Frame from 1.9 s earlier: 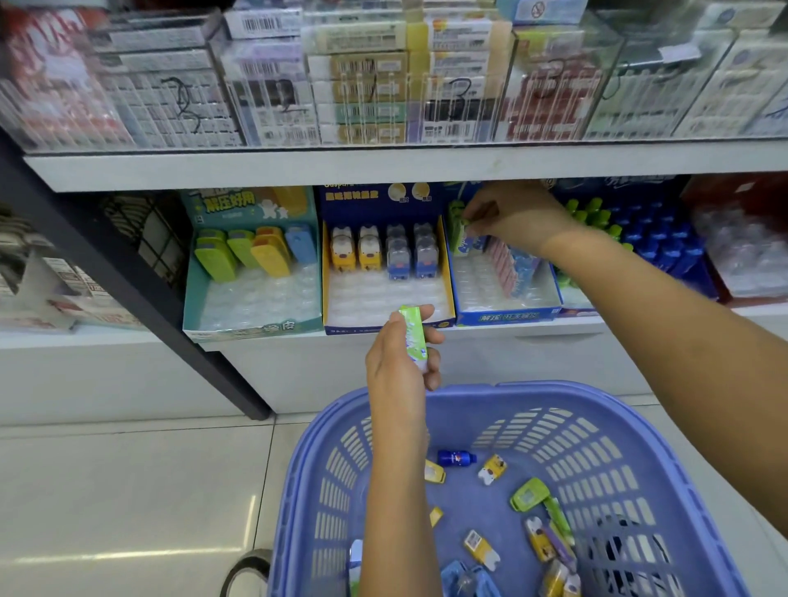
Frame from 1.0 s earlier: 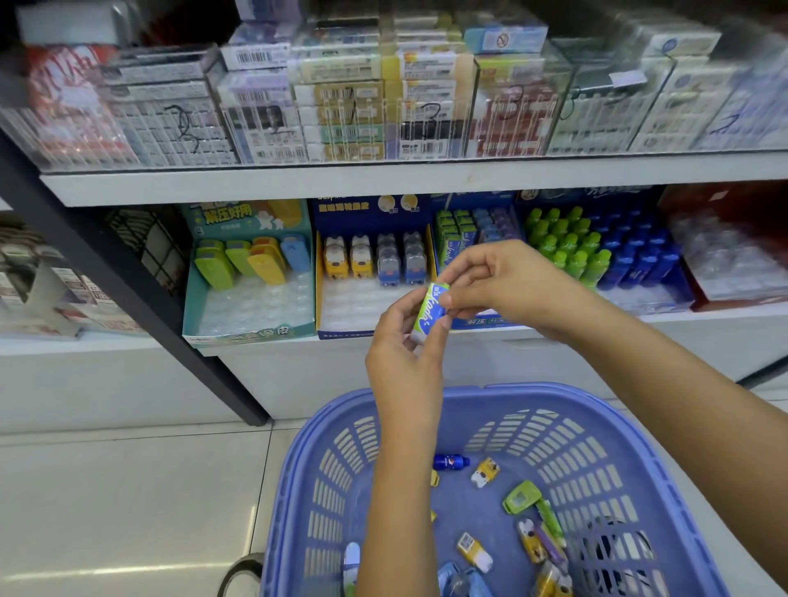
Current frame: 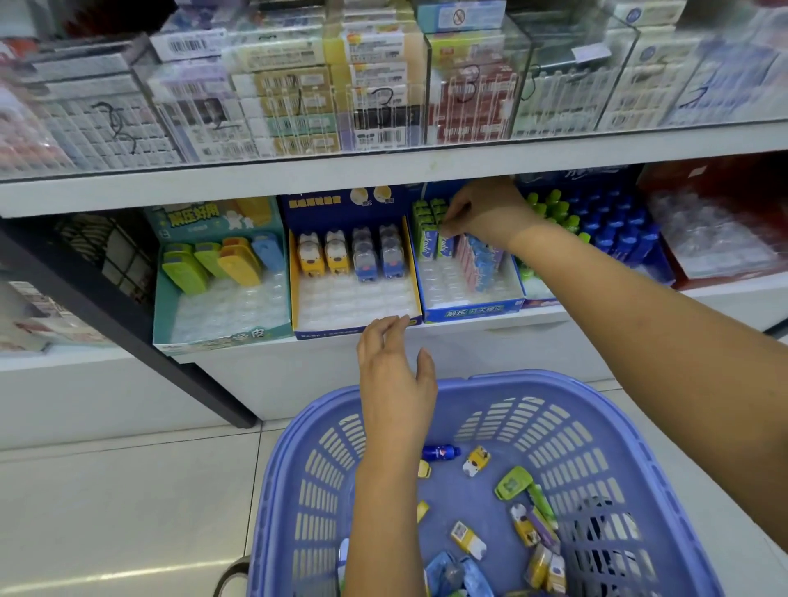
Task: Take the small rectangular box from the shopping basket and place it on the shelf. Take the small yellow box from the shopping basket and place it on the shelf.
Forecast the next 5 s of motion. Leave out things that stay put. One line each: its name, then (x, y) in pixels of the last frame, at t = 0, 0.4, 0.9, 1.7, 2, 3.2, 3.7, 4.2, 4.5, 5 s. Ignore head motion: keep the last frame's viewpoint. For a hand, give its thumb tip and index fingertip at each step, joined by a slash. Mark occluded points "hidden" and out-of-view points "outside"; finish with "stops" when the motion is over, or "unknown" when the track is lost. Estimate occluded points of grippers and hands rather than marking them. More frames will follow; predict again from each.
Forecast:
yellow and white character eraser: (468, 539) (468, 539) (468, 539) (466, 519) (473, 518) (405, 337) (322, 260) (309, 270) stops
yellow and white character eraser: hidden hidden hidden hidden hidden (351, 367) (284, 354) (266, 362) (268, 361) (277, 350)
flat yellow eraser case: (424, 469) (424, 469) (424, 469) (420, 473) (424, 493) (325, 402) (261, 395) (245, 399) (249, 399) (241, 357)
flat yellow eraser case: (421, 511) (421, 511) (421, 511) (422, 484) (427, 506) (302, 375) (228, 374) (211, 381) (211, 382) (217, 373)
left hand: (419, 344)/(406, 310) (422, 403)/(427, 387) (424, 529)/(410, 500) (407, 476)/(407, 453) (417, 508)/(400, 464) (344, 357)/(347, 343) (287, 350)/(288, 335) (268, 357)/(269, 342) (272, 356)/(272, 344) (297, 349)/(268, 312)
right hand: (442, 229)/(445, 224) (456, 417)/(481, 412) (504, 513)/(511, 504) (469, 528)/(468, 482) (471, 534)/(486, 490) (412, 314)/(401, 317) (318, 246)/(321, 238) (308, 261)/(305, 251) (313, 279)/(288, 231) (290, 323)/(287, 338)

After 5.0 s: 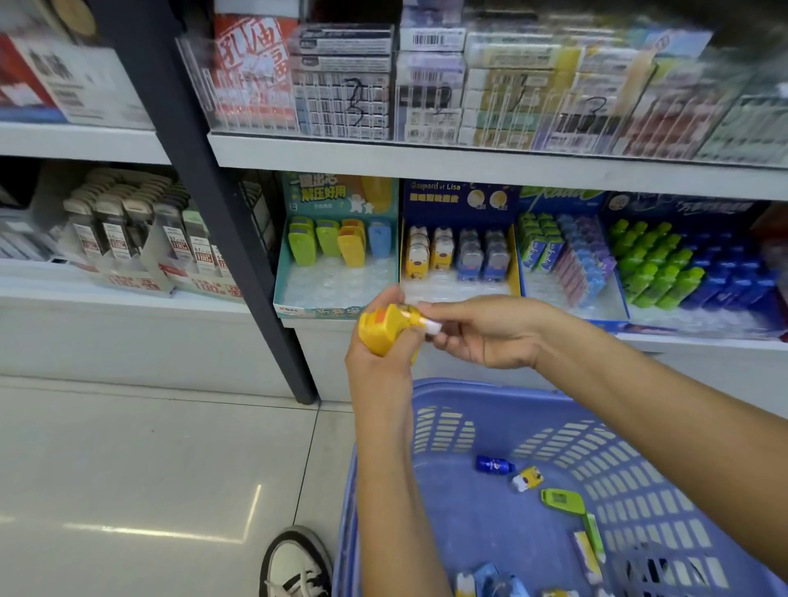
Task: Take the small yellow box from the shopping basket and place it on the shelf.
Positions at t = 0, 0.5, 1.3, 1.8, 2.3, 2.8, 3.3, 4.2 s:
yellow and white character eraser: (420, 322) (446, 255) hidden hidden hidden hidden (444, 261) (444, 261)
flat yellow eraser case: (392, 322) (399, 336) (395, 314) (356, 244) (351, 258) stops
flat yellow eraser case: (376, 332) (380, 345) (377, 338) (337, 348) (338, 352) (333, 340) (358, 314) (349, 268)
left hand: (424, 328)/(402, 289) (374, 312)/(403, 321) (404, 319)/(394, 296) (333, 331)/(349, 320) (328, 333)/(348, 326) (314, 330)/(341, 316) (341, 309)/(365, 287) (371, 322)/(364, 292)
right hand: (416, 303)/(411, 316) (454, 247)/(445, 237) (380, 287)/(402, 280) (361, 241)/(357, 226) (349, 247)/(342, 233) (342, 278)/(335, 258) (362, 320)/(355, 336) (353, 256)/(344, 248)

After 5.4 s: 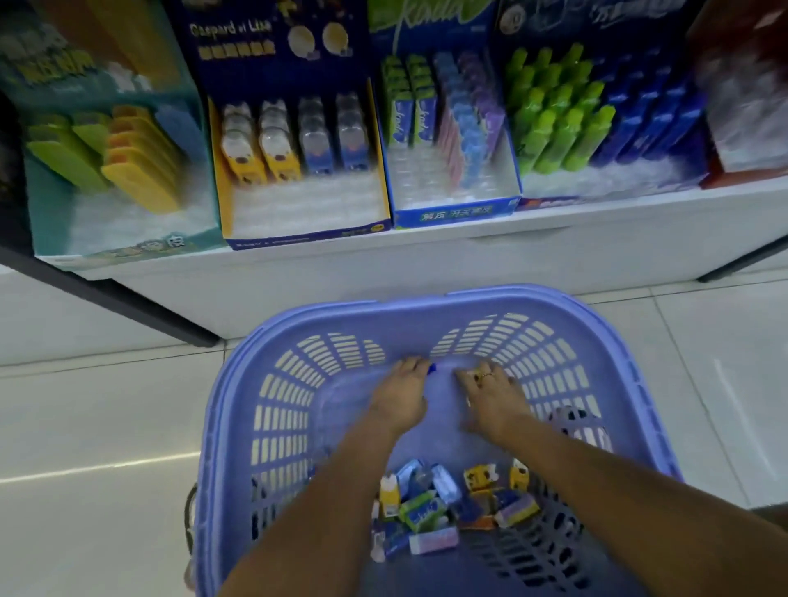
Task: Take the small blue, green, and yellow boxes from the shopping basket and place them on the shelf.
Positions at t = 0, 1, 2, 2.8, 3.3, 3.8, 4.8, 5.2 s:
yellow and white character eraser: hidden (474, 431) (412, 320) (257, 192) (236, 174) (225, 180) stops
flat light blue eraser case: hidden hidden (343, 340) (168, 291) (187, 288) (177, 289) (236, 258) (144, 113)
flat lime green eraser case: hidden (464, 443) (365, 390) (109, 314) (136, 313) (117, 358) (95, 336) (87, 327)
purple and yellow eraser: hidden hidden (378, 411) (143, 361) (165, 356) (137, 381) (130, 398) (111, 361)
small dark blue bottle: (430, 368) hidden (363, 382) (208, 345) (222, 342) (212, 357) (188, 317) (199, 352)
left hand: (422, 395)/(428, 360) (407, 486)/(393, 463) (347, 314)/(387, 311) (152, 276)/(220, 243) (177, 277)/(228, 256) (181, 270)/(216, 274) (223, 261)/(222, 242) (164, 275)/(178, 258)
right hand: (466, 411)/(458, 364) (462, 451)/(475, 442) (372, 302)/(395, 327) (230, 162)/(240, 172) (235, 166)/(235, 147) (182, 207)/(183, 192) (269, 221)/(252, 277) (176, 105)/(172, 72)

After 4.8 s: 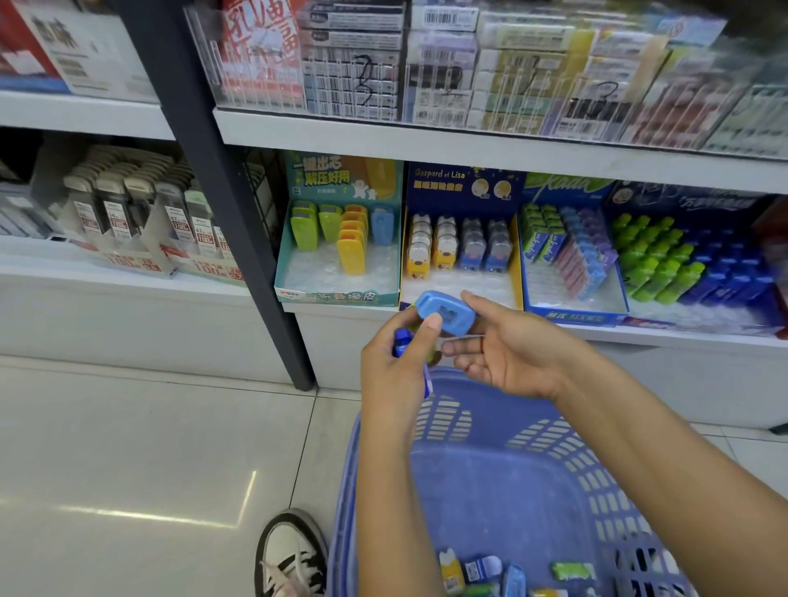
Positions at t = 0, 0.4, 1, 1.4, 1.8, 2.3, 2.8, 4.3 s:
flat light blue eraser case: (445, 313) (413, 217) (379, 231) stops
flat lime green eraser case: (394, 341) (387, 335) (371, 338) (361, 341) (364, 340) (351, 331) (363, 302) (325, 238)
purple and yellow eraser: (427, 380) (389, 361) (374, 365) (363, 368) (364, 367) (356, 363) (352, 341) (334, 370)
small dark blue bottle: (405, 346) (381, 377) (363, 379) (352, 380) (355, 380) (345, 378) (342, 356) (324, 382)
left hand: (432, 313)/(435, 301) (376, 315)/(377, 306) (358, 326)/(362, 311) (347, 329)/(351, 314) (348, 331)/(354, 314) (343, 325)/(344, 304) (371, 334)/(324, 294) (324, 345)/(311, 332)
right hand: (459, 293)/(432, 329) (422, 214)/(423, 196) (378, 221)/(380, 207) (385, 222)/(384, 208) (384, 226)/(380, 213) (367, 228)/(367, 200) (362, 304)/(369, 317) (319, 222)/(325, 210)

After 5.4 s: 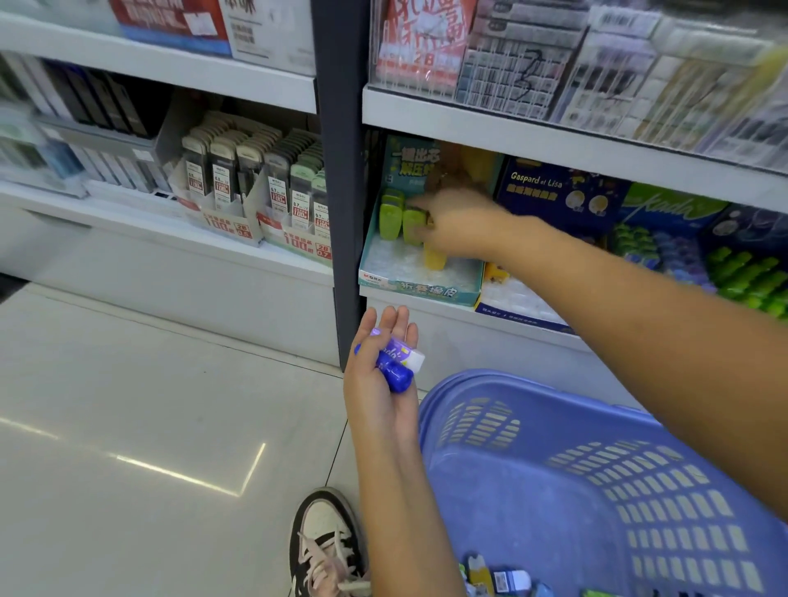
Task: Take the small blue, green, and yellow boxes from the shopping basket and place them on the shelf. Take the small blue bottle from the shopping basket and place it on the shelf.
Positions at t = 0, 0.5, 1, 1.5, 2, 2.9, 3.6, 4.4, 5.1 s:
purple and yellow eraser: (401, 352) (470, 333) (605, 373) (734, 299) (700, 303) stops
small dark blue bottle: (390, 369) (457, 366) (558, 364) (593, 397) (600, 388) outside outside stops
left hand: (390, 330)/(382, 309) (475, 316)/(468, 301) (604, 354)/(599, 352) (590, 339)/(615, 362) (578, 338)/(636, 356) outside (770, 413)/(779, 356) outside/(510, 554) outside/(502, 567)
right hand: (408, 224)/(415, 206) (477, 339)/(483, 343) (603, 373)/(594, 345) (746, 293)/(745, 283) (705, 305)/(705, 291) outside outside outside/(557, 553) outside

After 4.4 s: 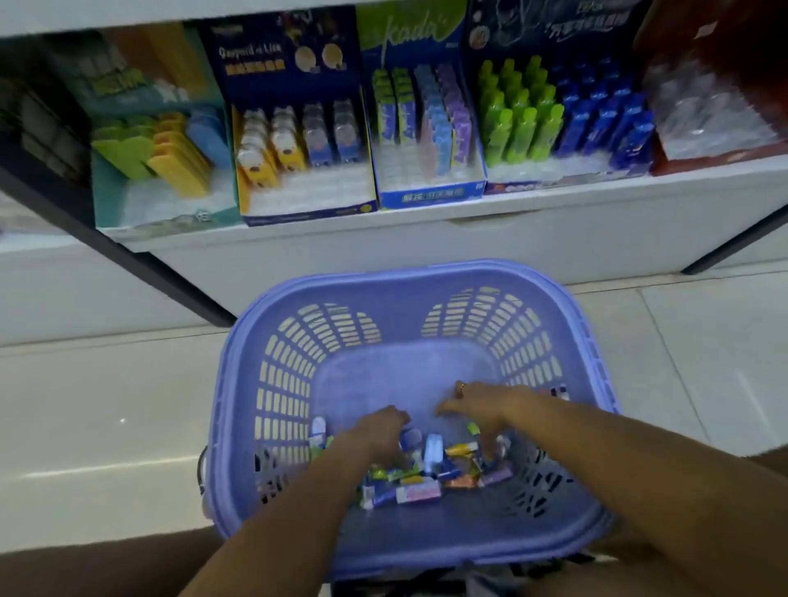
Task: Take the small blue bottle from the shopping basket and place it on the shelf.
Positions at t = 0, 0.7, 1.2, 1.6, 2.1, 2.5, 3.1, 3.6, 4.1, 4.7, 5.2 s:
blue and grey character eraser: hidden hidden (456, 319) (439, 267) (520, 156) (620, 108) (351, 130) (345, 151) (317, 147) hidden hidden
yellow and white character eraser: hidden hidden (444, 324) (414, 277) (430, 250) (461, 245) (321, 229) (304, 226) (285, 205) (281, 156) (283, 162)
bunch of green and blue Kada erasers: hidden hidden (414, 335) (386, 306) (395, 271) (423, 264) (302, 257) (288, 258) (268, 254) (245, 260) (260, 249)
left hand: (407, 463)/(403, 421) (410, 474)/(403, 433) (436, 326)/(451, 322) (418, 289)/(427, 276) (435, 264)/(438, 250) (460, 250)/(468, 245) (285, 225)/(330, 223) (273, 222)/(310, 222) (268, 223)/(287, 213) (239, 235)/(248, 229) (269, 223)/(270, 220)
right hand: (488, 459)/(437, 407) (456, 467)/(466, 463) (434, 304)/(430, 313) (398, 270)/(427, 278) (495, 174)/(536, 162) (609, 122)/(630, 107) (361, 133)/(361, 105) (353, 149)/(351, 132) (287, 221)/(288, 207) (287, 151)/(281, 132) (279, 145)/(280, 136)

